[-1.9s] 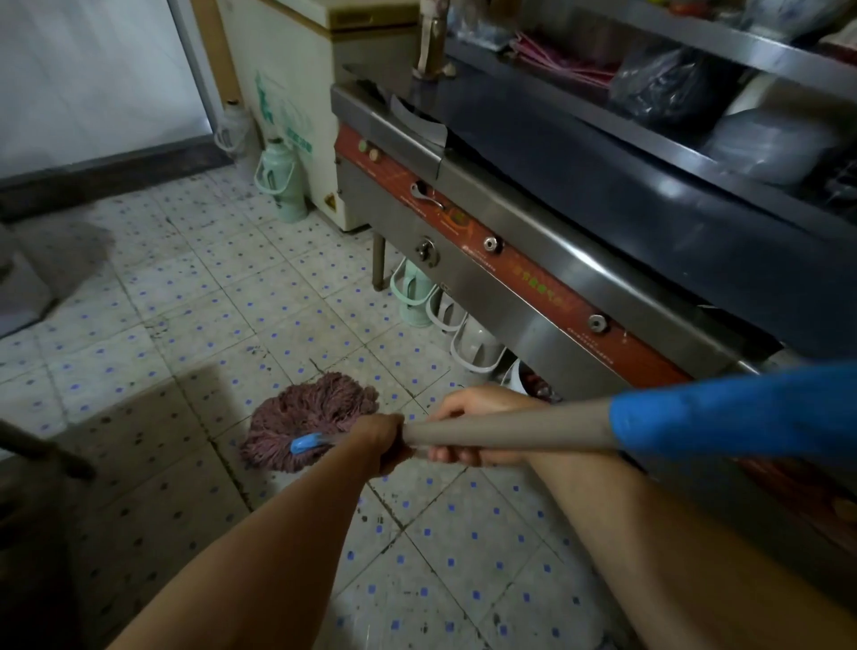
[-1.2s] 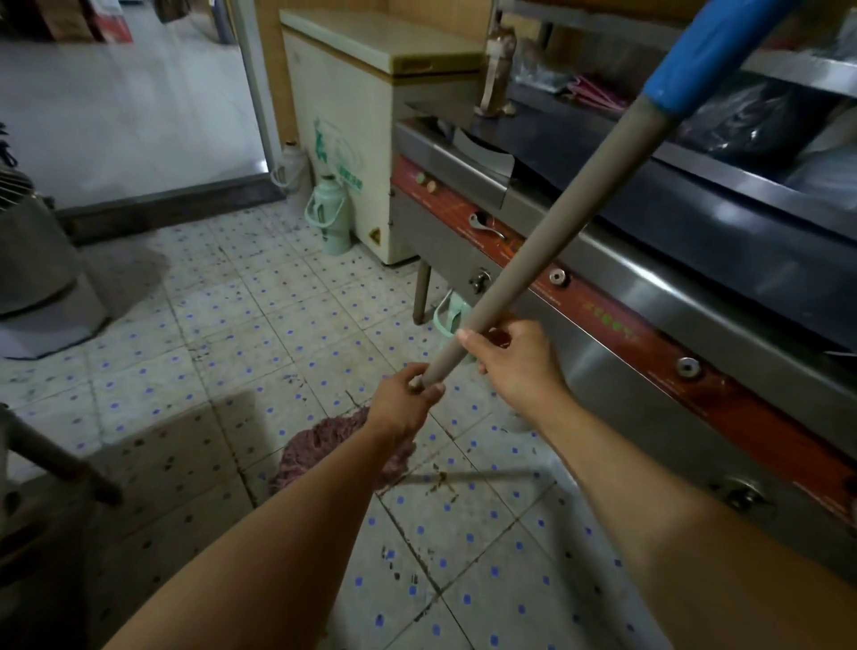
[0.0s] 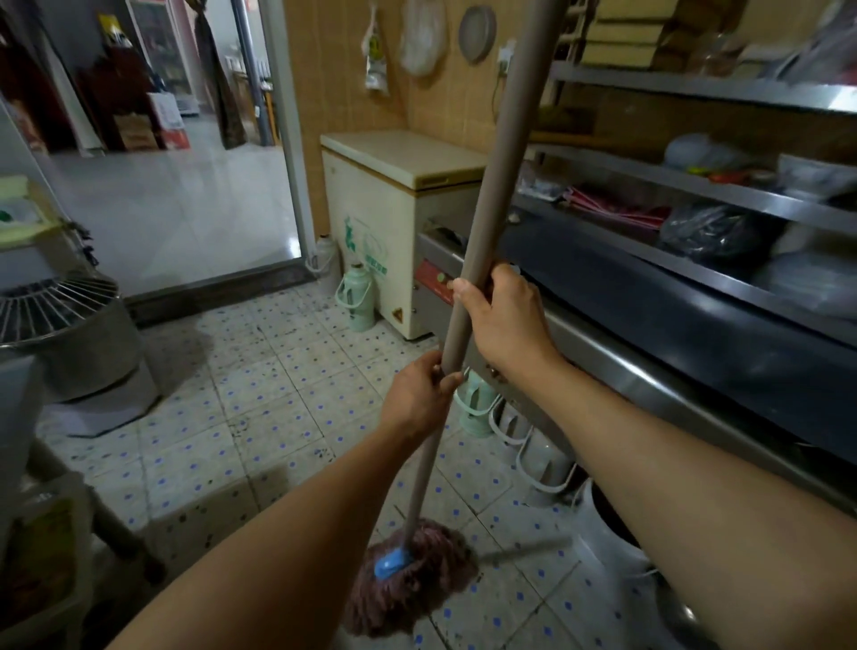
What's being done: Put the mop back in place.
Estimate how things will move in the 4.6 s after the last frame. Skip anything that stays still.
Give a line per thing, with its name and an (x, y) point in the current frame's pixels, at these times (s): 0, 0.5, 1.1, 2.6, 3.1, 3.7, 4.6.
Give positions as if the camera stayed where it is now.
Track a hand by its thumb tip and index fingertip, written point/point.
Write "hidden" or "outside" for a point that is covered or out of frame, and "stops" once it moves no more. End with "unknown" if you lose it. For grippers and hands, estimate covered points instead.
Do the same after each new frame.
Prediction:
string mop with blue grip: (453, 357) (482, 357) (444, 503) hidden hidden hidden hidden
left hand: (460, 369)/(456, 363) (491, 373)/(481, 368) (448, 504)/(415, 475) unknown
right hand: (456, 271)/(467, 275) (466, 233)/(477, 242) (360, 339)/(376, 312) unknown

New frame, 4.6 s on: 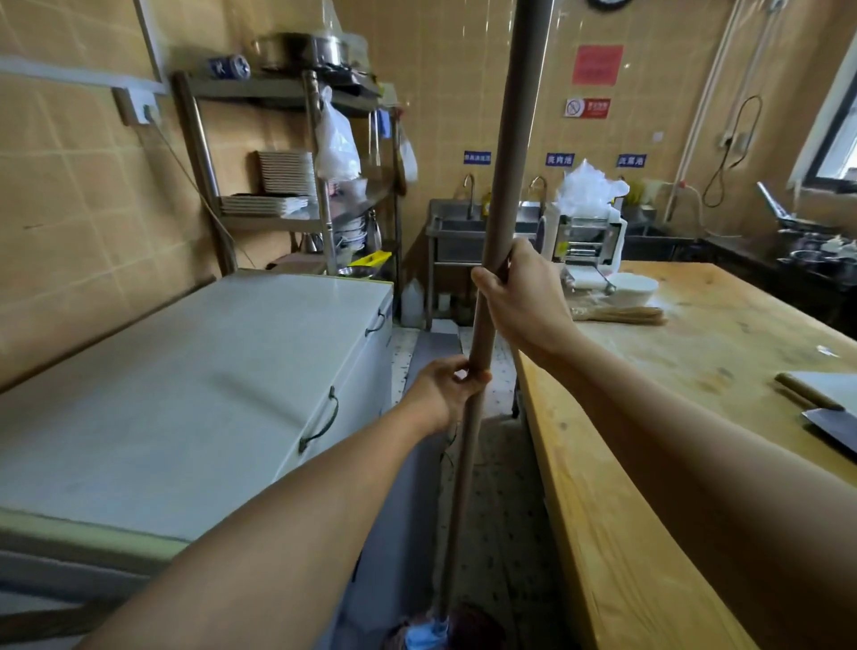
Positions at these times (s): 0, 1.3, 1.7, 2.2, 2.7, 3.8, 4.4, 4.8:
string mop with blue grip: (481, 352) (466, 224) (463, 213) (458, 201) (467, 196) (490, 187) (524, 185) (549, 186)
left hand: (485, 376)/(484, 371) (470, 233)/(470, 238) (466, 222)/(466, 227) (461, 209)/(461, 213) (470, 202)/(469, 206) (494, 194)/(494, 195) (527, 194)/(526, 193) (551, 192)/(553, 194)
right hand: (471, 263)/(485, 258) (464, 183)/(469, 182) (460, 180)/(465, 179) (455, 172)/(461, 171) (466, 170)/(471, 171) (491, 167)/(495, 167) (526, 168)/(529, 166) (551, 168)/(554, 167)

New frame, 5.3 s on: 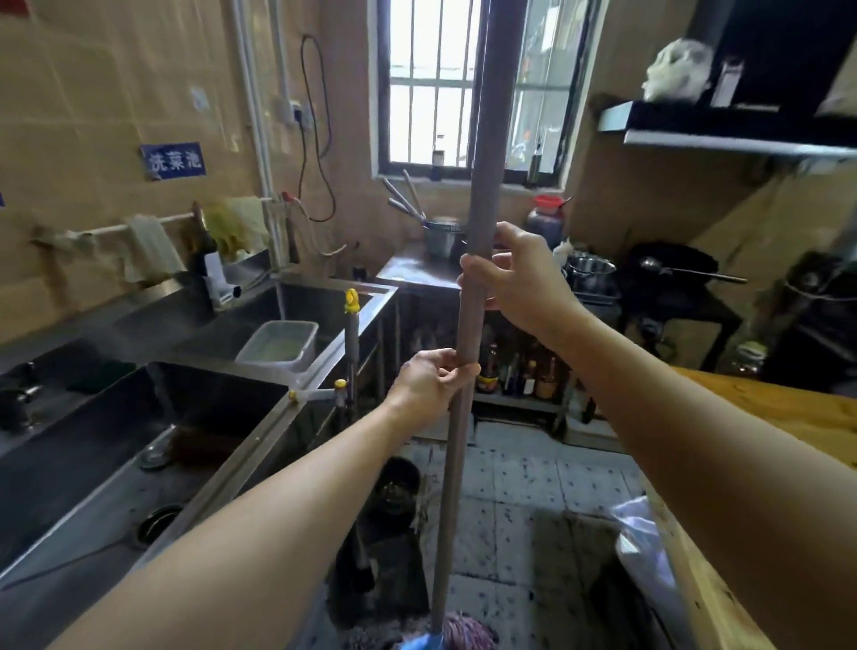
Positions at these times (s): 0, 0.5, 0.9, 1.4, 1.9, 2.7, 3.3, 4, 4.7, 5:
string mop with blue grip: (469, 346) (526, 270) (512, 249) (481, 216) (450, 205) (410, 213) (416, 234) (418, 267) (400, 302) (390, 312)
left hand: (478, 366)/(480, 371) (528, 285)/(530, 291) (516, 262)/(516, 265) (485, 228)/(485, 231) (452, 215)/(453, 220) (410, 222)/(411, 228) (412, 244)/(410, 248) (416, 276)/(412, 282) (400, 310)/(402, 313) (391, 320)/(392, 325)
right hand: (458, 257)/(464, 248) (522, 203)/(525, 198) (508, 197)/(511, 192) (475, 175)/(479, 170) (441, 172)/(443, 169) (401, 181)/(400, 181) (408, 200)/(408, 202) (408, 240)/(411, 238) (386, 279)/(386, 279) (376, 288)/(374, 289)

